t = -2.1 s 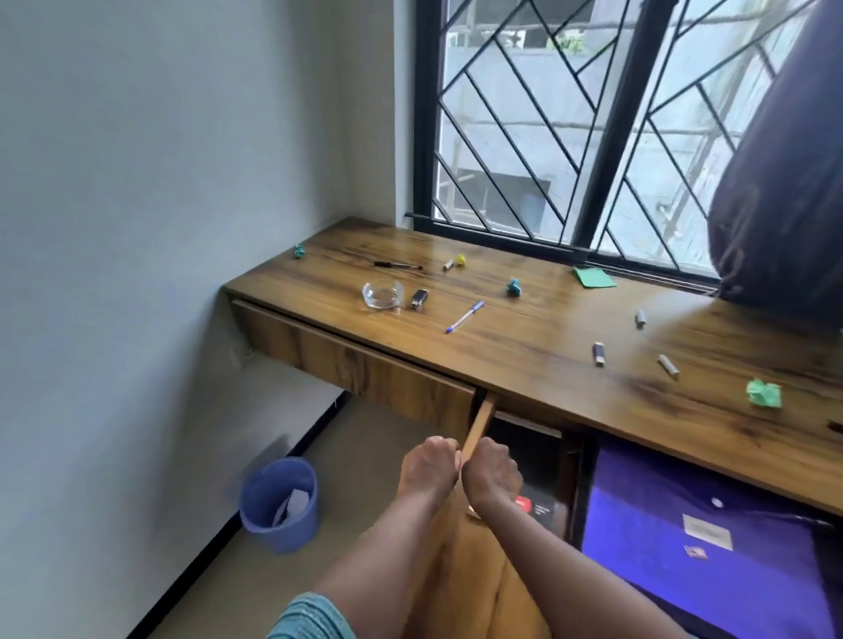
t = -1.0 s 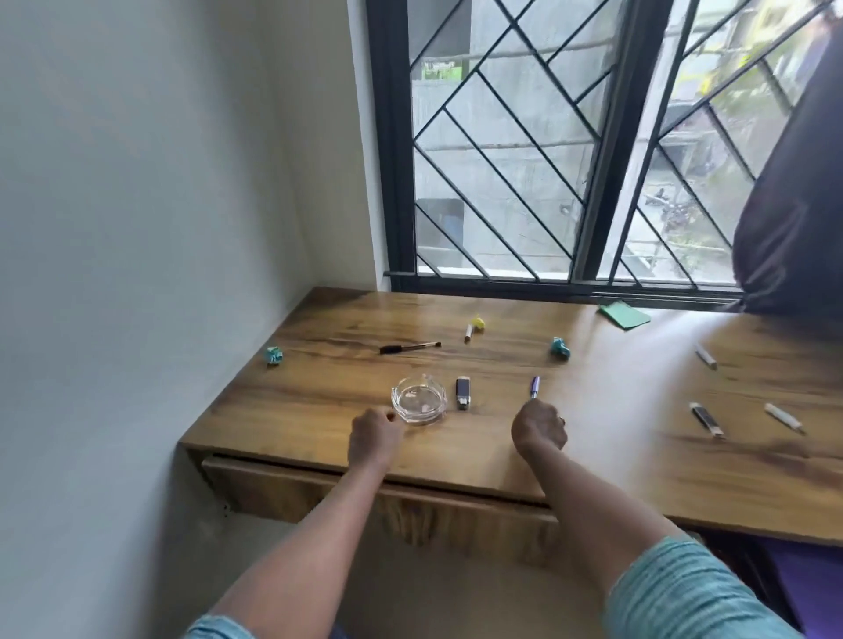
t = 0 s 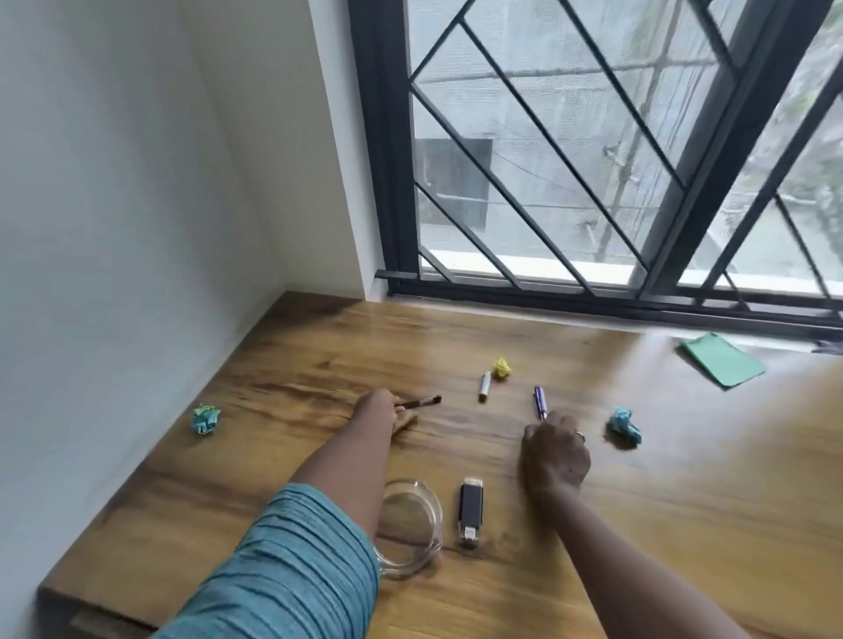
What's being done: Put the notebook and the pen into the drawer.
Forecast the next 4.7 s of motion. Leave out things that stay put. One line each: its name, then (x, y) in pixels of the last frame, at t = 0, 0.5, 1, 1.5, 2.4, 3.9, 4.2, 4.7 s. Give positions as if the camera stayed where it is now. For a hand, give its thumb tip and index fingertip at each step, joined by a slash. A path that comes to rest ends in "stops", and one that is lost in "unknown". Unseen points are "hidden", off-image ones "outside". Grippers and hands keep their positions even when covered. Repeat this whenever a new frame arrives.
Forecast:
black pen: (403, 404) (396, 400) outside outside outside outside outside hidden
blue-capped pen: (543, 414) (553, 473) outside outside outside outside outside hidden
left hand: (400, 403)/(403, 401) (397, 404)/(406, 418) outside outside outside unknown
right hand: (538, 424)/(550, 424) (558, 500)/(563, 493) outside outside unknown

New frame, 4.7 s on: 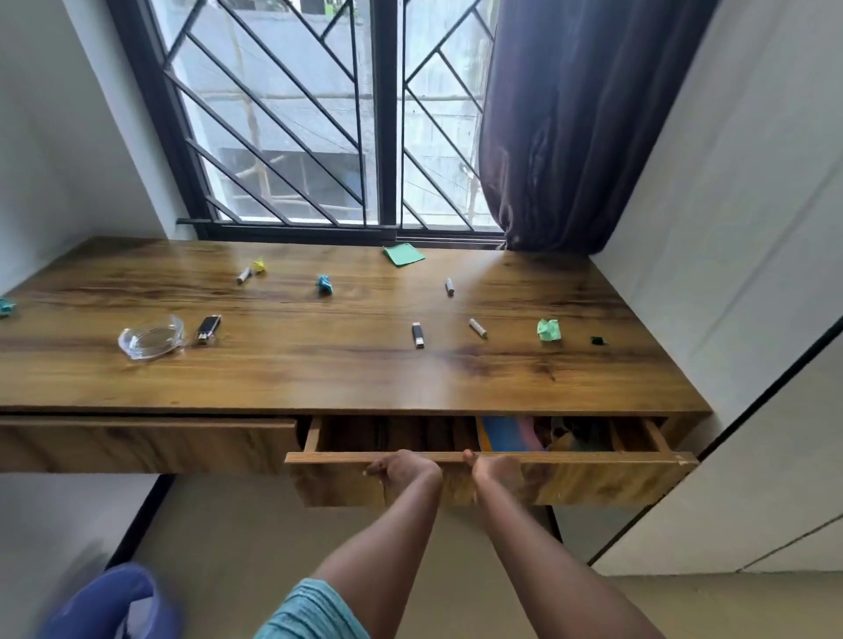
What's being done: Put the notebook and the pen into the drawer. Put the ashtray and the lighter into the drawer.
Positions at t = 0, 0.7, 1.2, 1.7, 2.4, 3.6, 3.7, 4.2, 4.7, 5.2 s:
white battery: (477, 327) (477, 327) (477, 327) (474, 324) hidden (225, 280) (192, 290) hidden hidden hidden
white battery: (449, 286) (449, 286) (449, 286) (449, 286) hidden (208, 279) (172, 290) hidden hidden hidden
left hand: (415, 466)/(371, 466) (440, 392)/(390, 425) (419, 397)/(404, 413) (450, 323)/(419, 325) (459, 272)/(447, 275) (212, 276)/(203, 275) (177, 288)/(172, 291) (120, 318)/(131, 329) (118, 319)/(124, 327) (156, 292)/(150, 299)
right hand: (459, 449)/(482, 472) (467, 430)/(487, 442) (482, 386)/(485, 396) (484, 320)/(478, 316) (487, 292)/(484, 283) (218, 276)/(215, 275) (188, 286)/(182, 284) (163, 314)/(156, 321) (155, 317)/(152, 328) (209, 278)/(205, 285)

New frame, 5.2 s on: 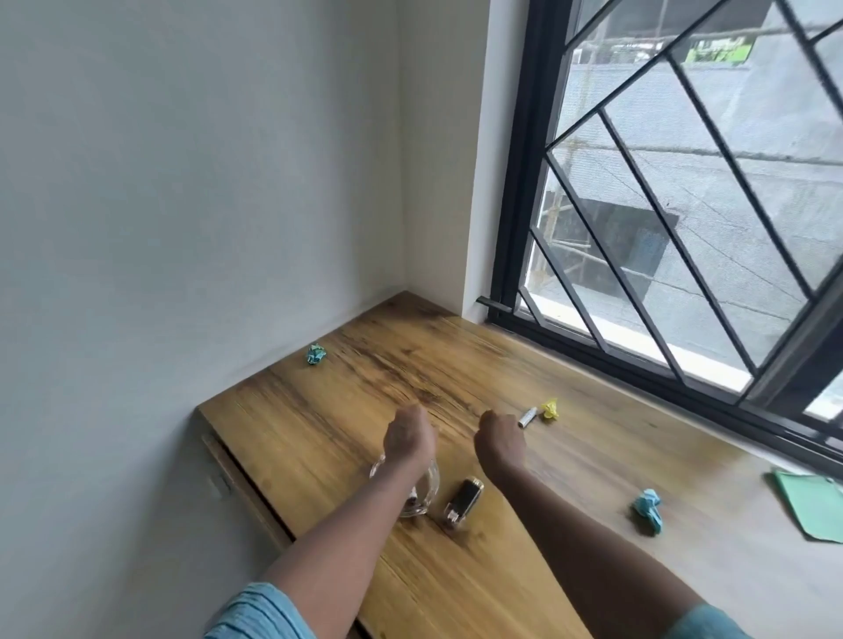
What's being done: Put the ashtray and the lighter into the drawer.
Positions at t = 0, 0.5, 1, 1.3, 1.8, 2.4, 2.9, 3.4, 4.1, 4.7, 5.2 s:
wooden drawer: (263, 524) (263, 524) (263, 524) (263, 524) (263, 524) (263, 524) (263, 524) (324, 613) outside outside outside
white battery: (527, 418) (490, 424) (449, 430) (416, 457) (413, 468) (415, 477) (415, 477) (415, 477) (415, 477) hidden hidden
left hand: (431, 427)/(422, 429) (491, 423)/(494, 416) (411, 432)/(418, 423) (378, 444)/(383, 432) (366, 454)/(376, 444) (328, 529)/(344, 503) outside (272, 578)/(308, 599) (220, 598)/(175, 563) outside outside
right hand: (493, 430)/(484, 432) (528, 421)/(519, 425) (458, 446)/(447, 444) (416, 480)/(418, 478) (409, 478)/(410, 480) (426, 606)/(416, 590) outside outside outside outside outside

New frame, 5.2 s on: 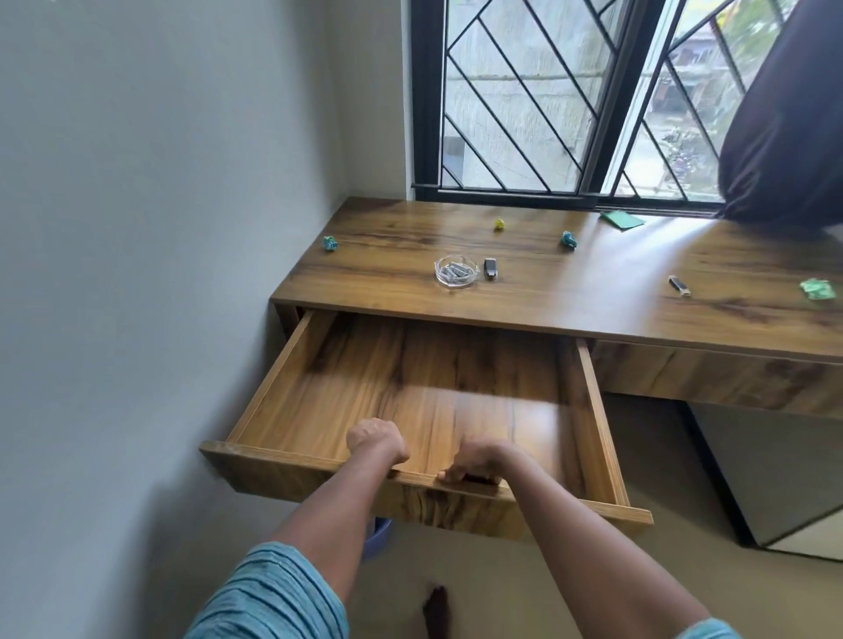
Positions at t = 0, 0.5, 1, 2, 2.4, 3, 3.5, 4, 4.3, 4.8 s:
wooden drawer: (424, 422) (419, 450) (410, 445) stops
white battery: hidden hidden hidden (460, 280) (481, 329) (517, 480) (521, 501) hidden hidden hidden
white battery: hidden hidden hidden (453, 282) (471, 331) (507, 484) (514, 508) hidden hidden hidden
white battery: hidden hidden hidden (463, 274) (483, 321) (518, 469) (521, 487) hidden hidden hidden
clear glass ashtray: (456, 271) (456, 271) (456, 271) (457, 278) (481, 322) (519, 476) (521, 503) (518, 492) stops
left hand: (393, 450)/(383, 456) (382, 512)/(377, 521) (434, 353)/(430, 372) (441, 279)/(436, 266) (466, 324)/(462, 308) (497, 457)/(506, 474) (510, 481)/(508, 488) (564, 424)/(562, 416) (627, 373)/(626, 360) (653, 333)/(649, 317)
right hand: (443, 477)/(455, 469) (431, 535)/(447, 537) (450, 368)/(452, 371) (471, 279)/(480, 274) (501, 326)/(507, 317) (552, 477)/(542, 479) (558, 503)/(547, 504) (588, 432)/(576, 418) (661, 380)/(654, 371) (679, 320)/(663, 310)

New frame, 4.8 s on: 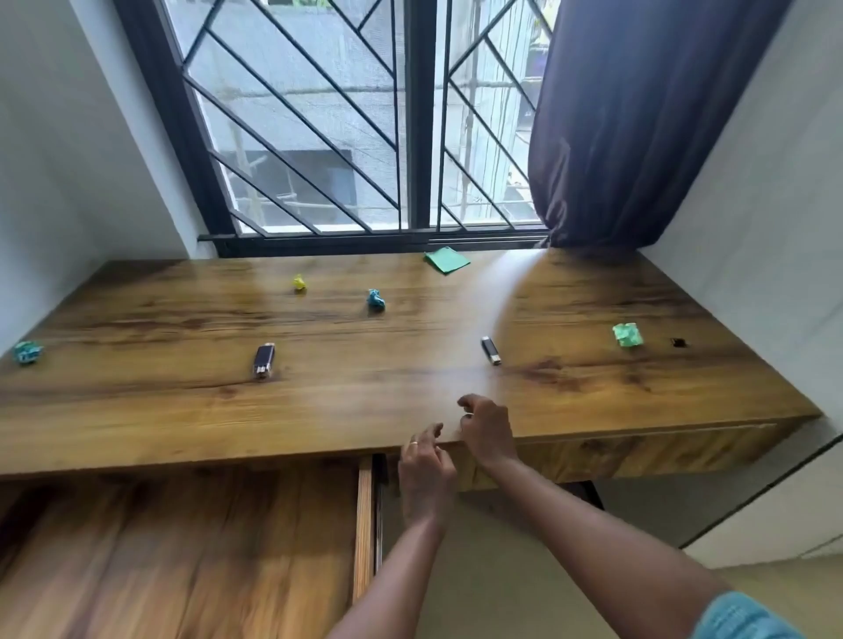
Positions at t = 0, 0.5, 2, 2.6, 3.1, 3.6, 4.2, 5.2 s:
wide black lighter: (263, 360) (263, 360) (270, 405) outside outside outside outside outside
slim black lighter: (490, 350) (488, 344) (398, 390) (246, 600) outside hidden hidden hidden
left hand: (437, 448)/(437, 421) (407, 390)/(404, 367) (277, 412)/(256, 399) outside outside outside outside (647, 423)/(633, 418)
right hand: (472, 418)/(459, 401) (497, 347)/(488, 346) (405, 418)/(395, 408) outside/(225, 609) outside outside outside (683, 416)/(673, 412)

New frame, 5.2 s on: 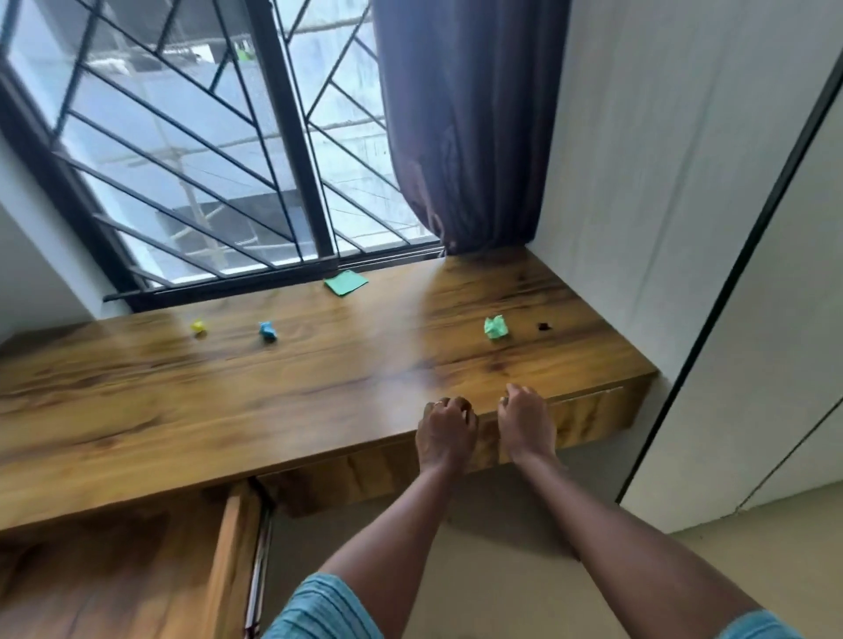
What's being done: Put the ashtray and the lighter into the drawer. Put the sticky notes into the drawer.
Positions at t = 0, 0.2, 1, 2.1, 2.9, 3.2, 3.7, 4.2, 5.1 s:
tiny black gadget: (544, 325) (544, 325) hidden hidden outside outside outside outside hidden
left hand: (471, 406)/(468, 404) (483, 356)/(482, 358) (473, 345)/(471, 346) outside outside outside outside (233, 497)/(237, 497) (303, 296)/(305, 296)
right hand: (507, 395)/(506, 392) (527, 351)/(524, 358) (535, 343)/(528, 342) outside outside outside outside (291, 460)/(299, 448) (343, 282)/(355, 273)

